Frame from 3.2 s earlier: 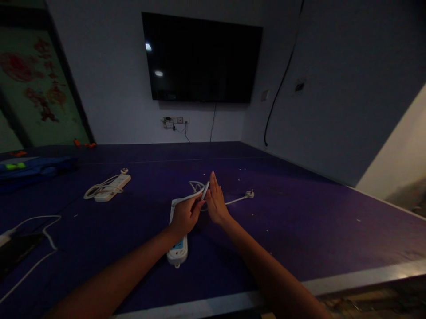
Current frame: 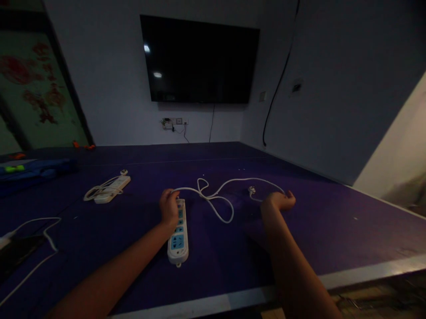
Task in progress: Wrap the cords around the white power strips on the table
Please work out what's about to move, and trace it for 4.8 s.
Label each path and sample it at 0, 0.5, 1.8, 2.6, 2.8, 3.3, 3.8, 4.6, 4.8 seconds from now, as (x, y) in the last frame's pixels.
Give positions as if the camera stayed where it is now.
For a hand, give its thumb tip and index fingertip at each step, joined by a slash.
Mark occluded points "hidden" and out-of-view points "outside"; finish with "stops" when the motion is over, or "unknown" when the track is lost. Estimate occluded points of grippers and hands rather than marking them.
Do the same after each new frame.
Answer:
right hand: (278, 196)/(286, 189) (221, 196)/(212, 192) (275, 182)/(279, 189) (234, 179)/(231, 178) (216, 197)/(214, 199) (271, 179)/(267, 182) (272, 185)/(278, 181) (213, 194)/(210, 193) (231, 192)/(227, 190)

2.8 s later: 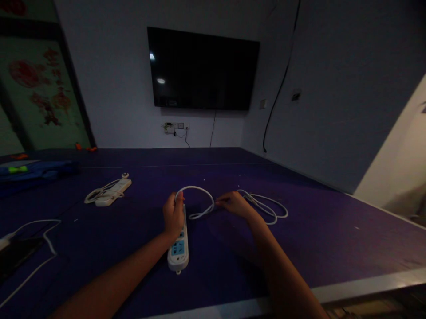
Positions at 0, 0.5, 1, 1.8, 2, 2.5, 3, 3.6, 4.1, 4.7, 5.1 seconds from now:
white power strip with blue sockets and cord: (179, 239) (179, 239) (179, 239) (179, 239) (179, 239) (179, 235) (180, 198) (175, 197) (180, 202) (189, 219) (196, 224)
left hand: (181, 194)/(183, 202) (177, 192)/(179, 202) (194, 198)/(193, 208) (204, 203)/(201, 195) (198, 200)/(194, 191) (191, 238)/(177, 222) (184, 207)/(176, 200) (179, 206)/(170, 192) (173, 210)/(181, 194) (188, 229)/(196, 210) (200, 240)/(202, 214)
right hand: (217, 203)/(215, 205) (272, 186)/(268, 189) (273, 192)/(279, 188) (214, 200)/(211, 199) (231, 198)/(228, 195) (232, 209)/(226, 207) (209, 202)/(205, 196) (189, 213)/(190, 210) (195, 211)/(198, 206) (204, 212)/(203, 201) (206, 194)/(205, 202)

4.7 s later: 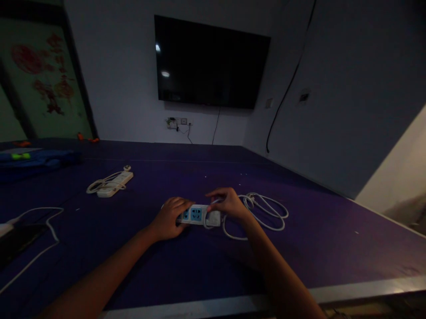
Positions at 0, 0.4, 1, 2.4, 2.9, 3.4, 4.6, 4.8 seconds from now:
white power strip with blue sockets and cord: (192, 214) (200, 220) (174, 191) (163, 181) (168, 186) (184, 199) (191, 203) (185, 197)
left hand: (189, 224)/(198, 206) (201, 235)/(205, 210) (180, 200)/(172, 188) (164, 189)/(155, 176) (165, 194)/(166, 179) (175, 205)/(189, 194) (195, 218)/(192, 196) (190, 210)/(184, 191)
right hand: (206, 208)/(205, 197) (209, 190)/(207, 198) (195, 206)/(197, 210) (199, 202)/(202, 206) (194, 208)/(197, 210) (201, 203)/(203, 202) (203, 202)/(203, 203) (200, 204)/(196, 203)

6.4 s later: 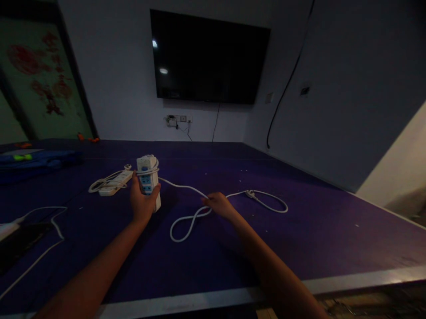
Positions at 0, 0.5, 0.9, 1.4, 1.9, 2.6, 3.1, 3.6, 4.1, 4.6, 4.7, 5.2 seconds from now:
white power strip with blue sockets and cord: (148, 182) (131, 179) (139, 177) (148, 175) (188, 197) (193, 203) (181, 187) (178, 190) (183, 197) (186, 203) (186, 204) (185, 208)
left hand: (159, 185)/(137, 170) (146, 180)/(114, 170) unknown
right hand: (202, 199)/(204, 208) (219, 190)/(220, 186) (265, 182)/(262, 183) (274, 194)/(282, 191) (213, 184)/(211, 168) (199, 199)/(192, 195) (195, 196)/(194, 198) (197, 201)/(197, 201) (197, 204)/(195, 203) (193, 211)/(191, 201) (193, 212)/(191, 201) (194, 217)/(196, 193)

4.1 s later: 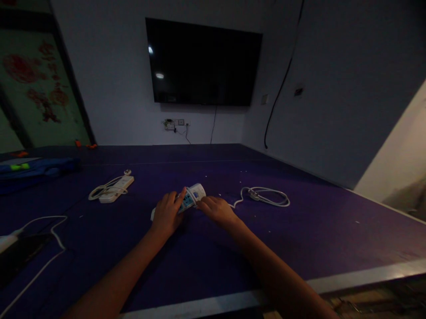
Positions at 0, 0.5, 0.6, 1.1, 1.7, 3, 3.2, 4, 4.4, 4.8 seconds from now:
white power strip with blue sockets and cord: (184, 201) (188, 207) (188, 208) (188, 212) (191, 225) (202, 222) (190, 204) (180, 195) (175, 196) (179, 200)
left hand: (180, 210)/(186, 189) (193, 222)/(191, 196) (193, 220)/(192, 197) (196, 224)/(190, 201) (196, 244)/(196, 215) (209, 247)/(203, 206) (196, 217)/(188, 195) (188, 200)/(175, 192) (185, 198)/(169, 186) (185, 202)/(176, 185)
right hand: (199, 208)/(197, 207) (195, 214)/(193, 205) (195, 216)/(193, 205) (196, 221)/(198, 197) (199, 225)/(200, 205) (205, 195)/(204, 212) (203, 197)/(203, 207) (193, 211)/(194, 211) (193, 211)/(194, 211) (193, 209)/(193, 207)

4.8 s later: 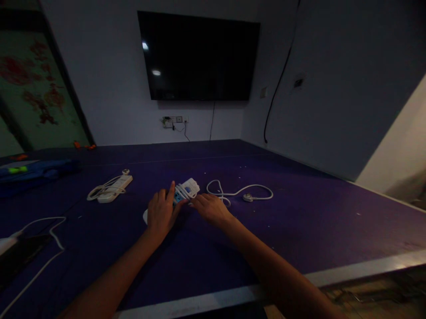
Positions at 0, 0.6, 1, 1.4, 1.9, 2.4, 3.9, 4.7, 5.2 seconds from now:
white power strip with blue sockets and cord: (176, 198) (183, 206) (176, 201) (160, 192) (157, 189) (147, 185) (173, 198) (192, 224) (193, 222)
left hand: (182, 199)/(173, 183) (194, 215)/(186, 193) (187, 207)/(176, 190) (168, 194)/(157, 187) (166, 192)/(156, 187) (152, 183)/(150, 184) (180, 205)/(172, 188) (198, 242)/(198, 212) (201, 242)/(199, 199)
right hand: (191, 206)/(191, 205) (189, 212)/(191, 213) (196, 207)/(194, 199) (200, 208)/(200, 206) (217, 203)/(208, 204) (251, 174)/(248, 174) (199, 201)/(197, 198) (202, 198)/(201, 198) (201, 199)/(202, 200)

